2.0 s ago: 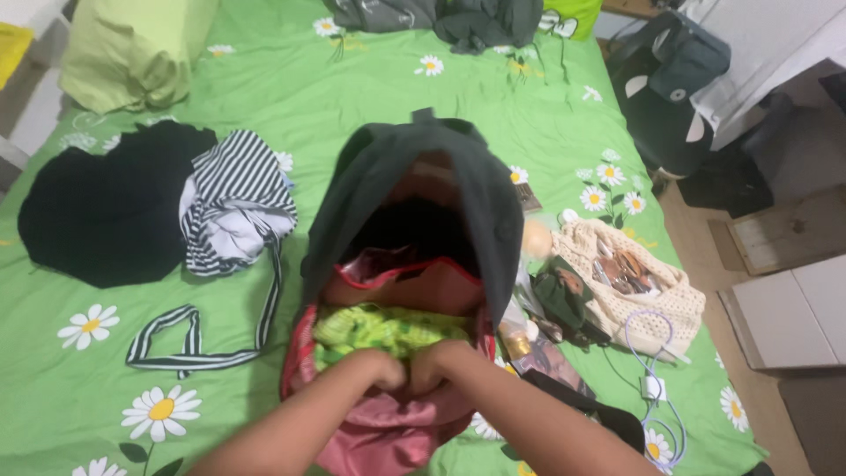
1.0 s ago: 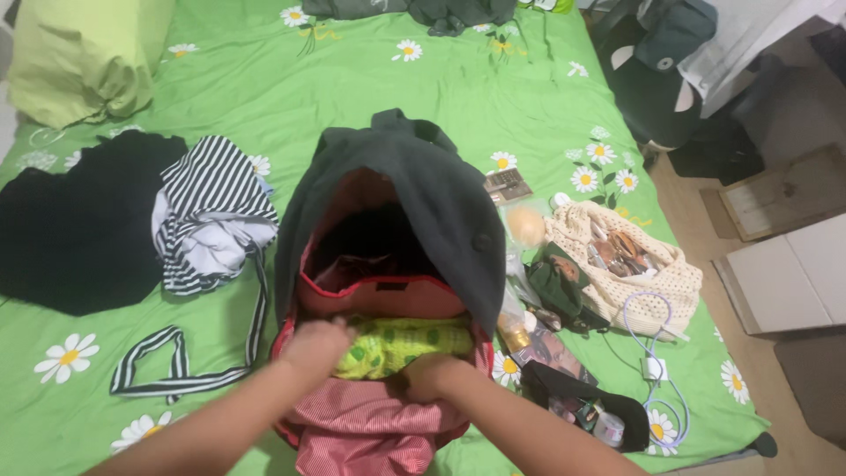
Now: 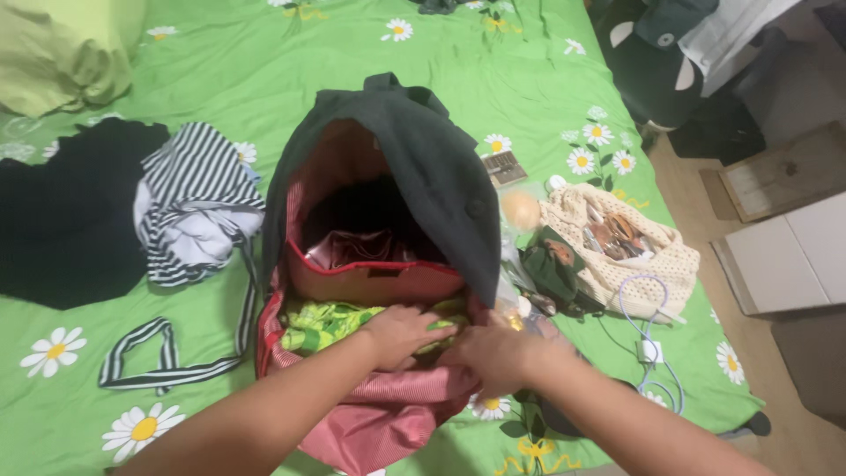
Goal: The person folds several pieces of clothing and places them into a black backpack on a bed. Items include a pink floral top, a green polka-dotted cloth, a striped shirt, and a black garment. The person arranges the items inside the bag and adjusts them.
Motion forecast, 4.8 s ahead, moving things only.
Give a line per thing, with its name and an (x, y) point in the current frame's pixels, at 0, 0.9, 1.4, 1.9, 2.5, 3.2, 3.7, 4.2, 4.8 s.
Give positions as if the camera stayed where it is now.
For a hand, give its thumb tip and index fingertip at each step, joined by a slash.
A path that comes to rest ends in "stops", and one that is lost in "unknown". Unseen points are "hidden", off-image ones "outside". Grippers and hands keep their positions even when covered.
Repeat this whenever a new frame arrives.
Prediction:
green polka-dotted cloth: (350, 325) (311, 323) (333, 334) stops
black backpack with pink lining: (379, 264) (376, 264) (356, 275) stops
black-and-white striped swimsuit: (198, 209) (198, 209) (198, 209) (177, 198) (140, 195) outside outside outside outside
left hand: (415, 360)/(452, 330) (268, 335)/(283, 302) (154, 262)/(161, 247) (169, 246)/(172, 236) (125, 179)/(111, 175) unknown
right hand: (456, 395)/(440, 376) (287, 362)/(274, 322) (150, 303)/(163, 271) (166, 306)/(185, 287) (170, 296)/(196, 261) (56, 121)/(103, 115) (180, 141)/(191, 150) outside (56, 317)/(89, 288)

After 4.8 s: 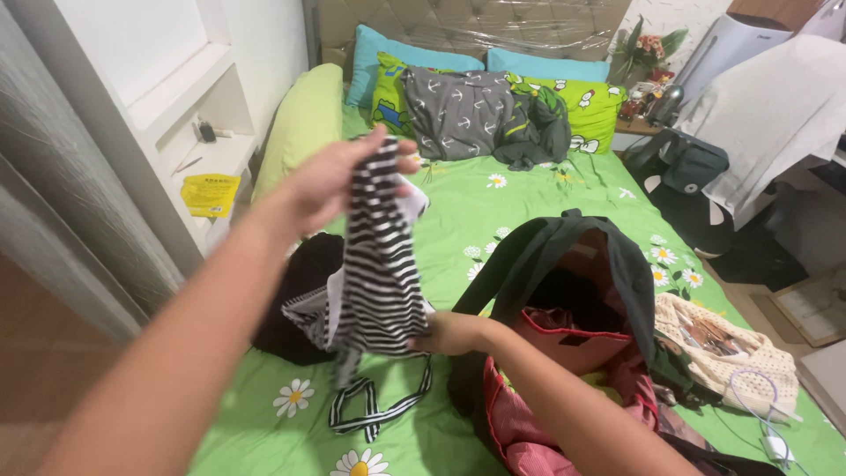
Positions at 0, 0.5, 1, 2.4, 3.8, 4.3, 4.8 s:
black-and-white striped swimsuit: (374, 278) (386, 259) (424, 250) (376, 379) (339, 380) (377, 360) (368, 356)
left hand: (383, 135)/(410, 155) (309, 236)/(308, 255) (390, 170)/(396, 180) (359, 381)/(355, 364) (339, 310)/(340, 310) (378, 287)/(380, 281) (373, 285)/(365, 288)
right hand: (408, 344)/(407, 332) (462, 157)/(457, 162) (457, 85)/(456, 86) (433, 362)/(425, 350) (442, 274)/(438, 276) (378, 245)/(380, 231) (429, 231)/(429, 248)

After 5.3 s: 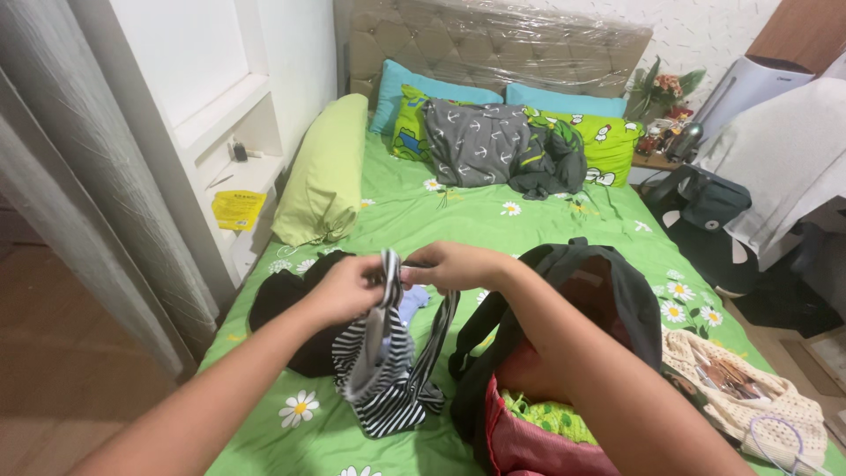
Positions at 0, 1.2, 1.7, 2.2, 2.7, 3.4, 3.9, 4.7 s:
black-and-white striped swimsuit: (383, 364) (374, 368) (408, 310) (440, 233) (444, 258) (411, 255) (427, 205) (512, 157)
left hand: (395, 289)/(401, 274) (367, 157)/(361, 177) (380, 217)/(354, 226) (392, 264)/(376, 211) (382, 255)/(377, 227) (370, 194)/(362, 190) (362, 251)/(346, 252) (425, 383)/(418, 349)
right hand: (402, 276)/(409, 286) (366, 340)/(380, 351) (405, 227)/(396, 226) (469, 89)/(445, 108) (526, 137)/(504, 147) (414, 216)/(433, 190) (420, 127)/(420, 132) (557, 25)/(521, 44)

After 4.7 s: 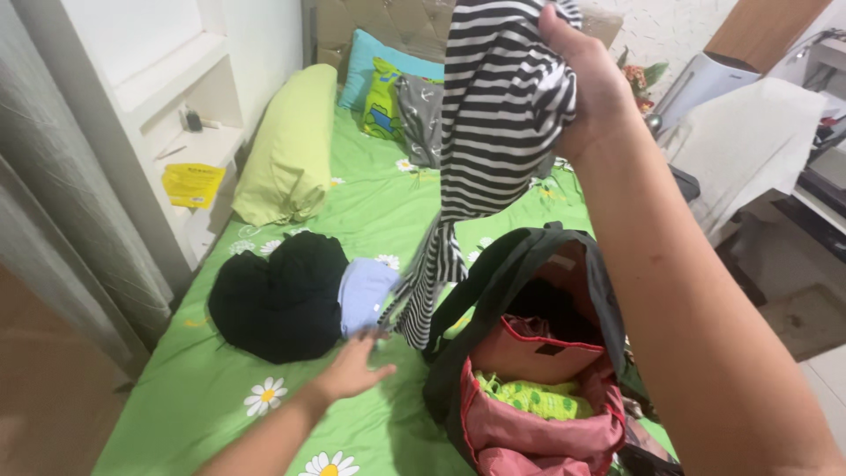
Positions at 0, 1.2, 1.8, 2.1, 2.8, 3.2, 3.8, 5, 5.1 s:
black-and-white striped swimsuit: (492, 139) (349, 311) (352, 335) (381, 343) (347, 420) (316, 407) (313, 369) (302, 359) (302, 364)
left hand: (390, 368)/(385, 334) (327, 289)/(331, 244) (294, 282)/(302, 270) (271, 311)/(275, 302) (262, 370)/(252, 366) (284, 398)/(284, 389) (235, 359)/(232, 343) (255, 310)/(248, 312) (253, 319)/(235, 309)
right hand: (545, 3)/(509, 20) (402, 297)/(390, 283) (453, 349)/(439, 313) (494, 319)/(480, 297) (423, 308)/(426, 289) (399, 345)/(400, 330) (360, 296)/(366, 277) (384, 270)/(382, 272) (376, 294)/(398, 282)

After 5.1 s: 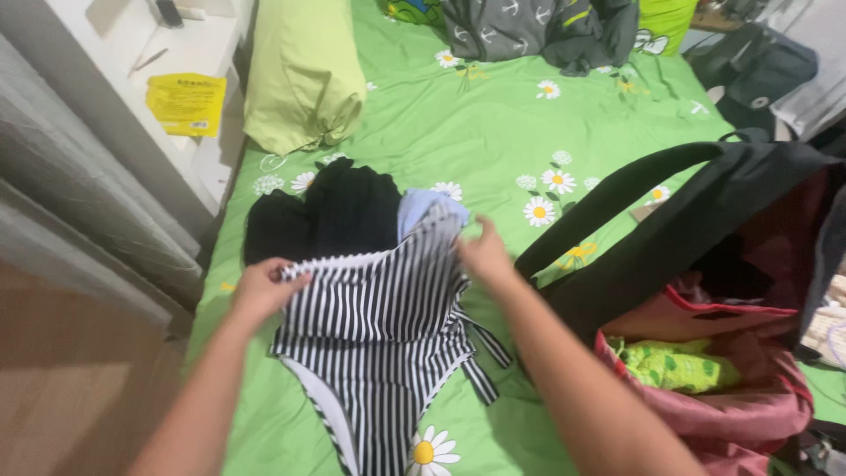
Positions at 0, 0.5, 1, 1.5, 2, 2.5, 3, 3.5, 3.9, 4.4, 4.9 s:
black-and-white striped swimsuit: (377, 331) (380, 346) (386, 351) (439, 304) (586, 396) (655, 306) (740, 339) (682, 230) (579, 214) (610, 292) (564, 324)
left hand: (309, 279)/(284, 265) (338, 344)/(283, 306) (293, 330)/(287, 308) (309, 306)/(294, 259) (241, 254)/(211, 256) (602, 227)/(555, 209) (671, 271)/(530, 156) (720, 221)/(648, 166) (702, 258)/(635, 149) (615, 341)/(632, 248) (478, 266)/(446, 241)
right hand: (459, 241)/(482, 222) (428, 343)/(473, 312) (467, 317)/(483, 286) (544, 270)/(529, 233) (694, 202)/(634, 194) (576, 179)/(539, 169) (689, 237)/(601, 152) (541, 346)/(497, 314) (527, 401)/(506, 393) (527, 233)/(486, 259) (584, 265)/(532, 268)

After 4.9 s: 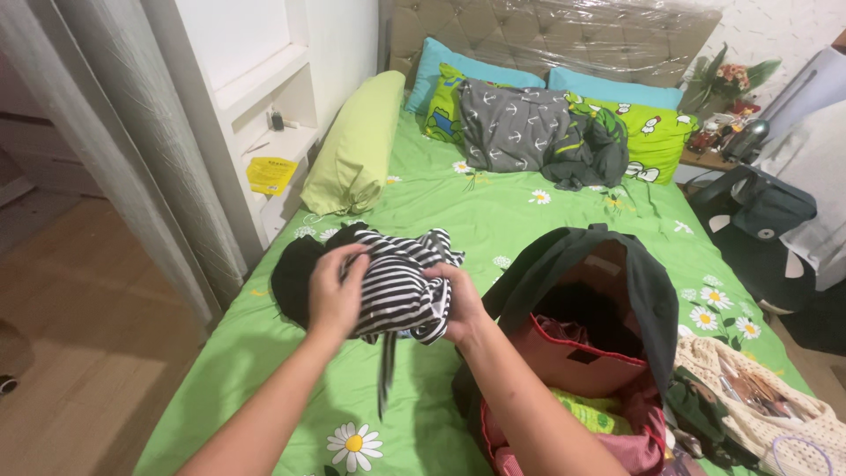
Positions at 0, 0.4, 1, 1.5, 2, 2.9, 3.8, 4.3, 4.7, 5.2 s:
black-and-white striped swimsuit: (394, 284) (378, 297) (408, 307) (392, 358) (394, 373) (370, 364) stops
sheer black garment: (301, 271) (301, 271) (301, 271) (301, 271) (301, 271) (329, 244) (215, 158) (222, 200) (214, 323) (244, 237)
left hand: (362, 253)/(364, 251) (329, 272)/(379, 279) (383, 294)/(397, 298) (379, 356)/(337, 352) (387, 365)/(365, 360) (296, 270)/(281, 251) (126, 78)/(151, 67) (261, 113)/(246, 85) (316, 115)/(339, 137) (213, 79)/(236, 101)
right hand: (424, 266)/(400, 266) (402, 292)/(383, 295) (435, 315)/(410, 319) (431, 359)/(455, 371) (410, 364)/(418, 362) (411, 334)/(415, 323) (424, 219)/(420, 214) (336, 75)/(338, 70) (328, 228)/(355, 223) (447, 317)/(468, 301)

